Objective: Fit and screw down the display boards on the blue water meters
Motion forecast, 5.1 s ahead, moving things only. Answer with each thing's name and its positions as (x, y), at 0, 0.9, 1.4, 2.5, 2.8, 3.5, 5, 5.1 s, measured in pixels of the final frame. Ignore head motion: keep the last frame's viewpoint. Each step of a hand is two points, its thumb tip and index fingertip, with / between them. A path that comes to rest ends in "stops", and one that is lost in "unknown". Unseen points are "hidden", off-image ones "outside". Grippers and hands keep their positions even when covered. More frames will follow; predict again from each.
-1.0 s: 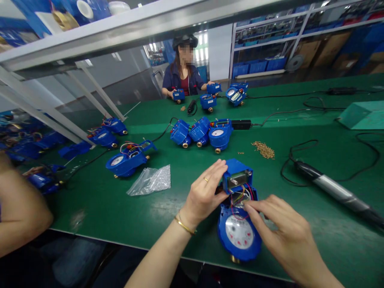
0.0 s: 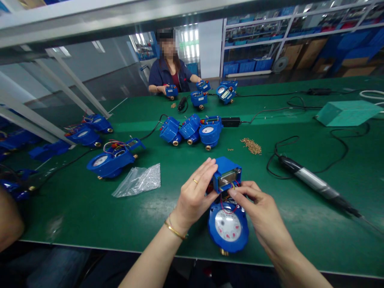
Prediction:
green LCD display board in blue frame: (227, 176) (224, 176) (220, 178) (219, 181) (218, 180) (216, 178) (223, 193) (223, 193)
left hand: (217, 185)/(221, 166) (216, 186)/(213, 165) (220, 190)/(209, 168) (229, 193)/(216, 176) (229, 186)/(214, 177) (226, 183)/(212, 177) (238, 207)/(222, 179) (238, 208)/(222, 180)
right hand: (230, 191)/(229, 194) (229, 191)/(228, 194) (228, 188)/(228, 193) (225, 188)/(225, 194) (225, 187)/(225, 196) (234, 188)/(231, 186) (238, 191)/(246, 198) (238, 191)/(246, 198)

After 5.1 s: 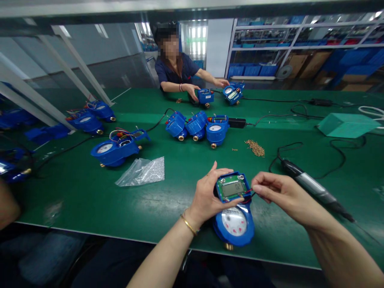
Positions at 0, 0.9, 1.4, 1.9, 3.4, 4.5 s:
green LCD display board in blue frame: (232, 188) (229, 185) (229, 184) (229, 184) (223, 185) (232, 191)
left hand: (246, 203)/(233, 175) (241, 197)/(229, 174) (242, 196)/(228, 174) (242, 197)/(228, 175) (233, 198)/(222, 174) (244, 208)/(235, 178)
right hand: (250, 186)/(254, 194) (243, 184)/(240, 186) (251, 198)/(238, 185) (241, 186)/(240, 192) (237, 193)/(229, 188) (243, 203)/(229, 192)

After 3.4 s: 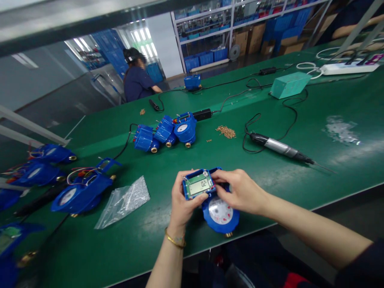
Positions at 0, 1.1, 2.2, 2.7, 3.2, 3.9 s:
green LCD display board in blue frame: (199, 186) (211, 186) (213, 183) (215, 179) (216, 180) (217, 183)
left hand: (210, 194)/(196, 175) (223, 199)/(208, 173) (225, 193)/(211, 171) (226, 187)/(212, 170) (225, 189)/(211, 171) (227, 192)/(215, 171)
right hand: (213, 188)/(206, 186) (225, 192)/(210, 187) (223, 191)/(209, 182) (218, 186)/(211, 183) (233, 189)/(228, 184) (233, 192)/(226, 178)

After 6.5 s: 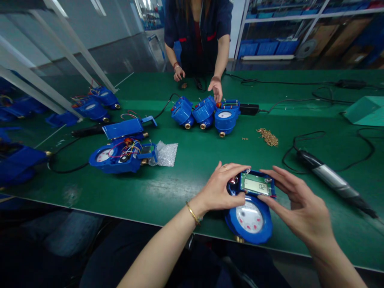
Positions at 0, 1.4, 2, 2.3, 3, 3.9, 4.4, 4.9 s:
left hand: (245, 197)/(255, 169) (249, 203)/(258, 167) (249, 190)/(251, 174) (244, 184)/(253, 174) (254, 202)/(259, 175) (254, 199)/(257, 175) (251, 195)/(253, 171) (251, 194)/(251, 169)
right hand: (260, 196)/(273, 168) (263, 194)/(273, 174) (263, 195)/(273, 173) (263, 199)/(269, 175) (261, 199)/(269, 175) (259, 193)/(261, 171) (276, 196)/(270, 191) (275, 200)/(265, 186)

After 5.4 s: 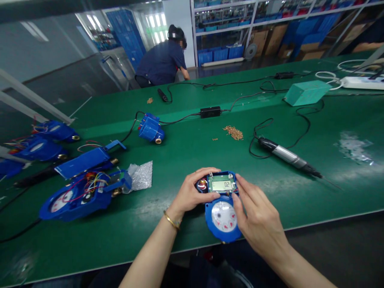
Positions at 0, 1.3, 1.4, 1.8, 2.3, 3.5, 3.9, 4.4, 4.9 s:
small brass screw: hidden hidden hidden hidden hidden (215, 164) (205, 176) (206, 179) hidden
left hand: (223, 198)/(221, 174) (224, 200)/(220, 175) (224, 203)/(220, 176) (224, 204)/(219, 177) (223, 203)/(219, 177) (220, 199)/(216, 180) (221, 201)/(212, 175) (221, 202)/(212, 177) (220, 203)/(211, 174)
right hand: (235, 196)/(231, 181) (231, 191)/(229, 199) (227, 167)/(228, 173) (211, 141)/(212, 138) (204, 149)/(205, 144) (211, 166)/(220, 165) (201, 179)/(214, 178) (202, 182)/(213, 180) (246, 140)/(252, 139)

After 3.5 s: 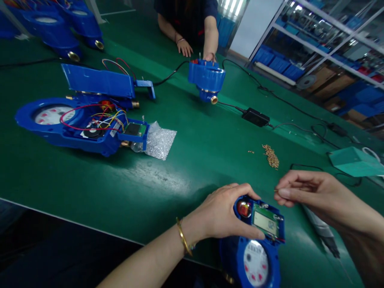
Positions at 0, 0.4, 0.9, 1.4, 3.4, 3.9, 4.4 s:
black and silver electric screwdriver: (318, 224) (318, 224) (318, 224) (318, 224) hidden hidden outside
small brass screw: (275, 190) (254, 196) (252, 199) hidden hidden hidden hidden
left hand: (262, 235)/(260, 205) (264, 238)/(253, 194) (262, 238)/(251, 197) (267, 243)/(254, 193) (267, 242)/(256, 206) (267, 244)/(255, 206) (270, 247)/(262, 202)
right hand: (276, 192)/(278, 193) (254, 199)/(260, 202) (250, 202)/(258, 204) (312, 181)/(308, 181) unknown

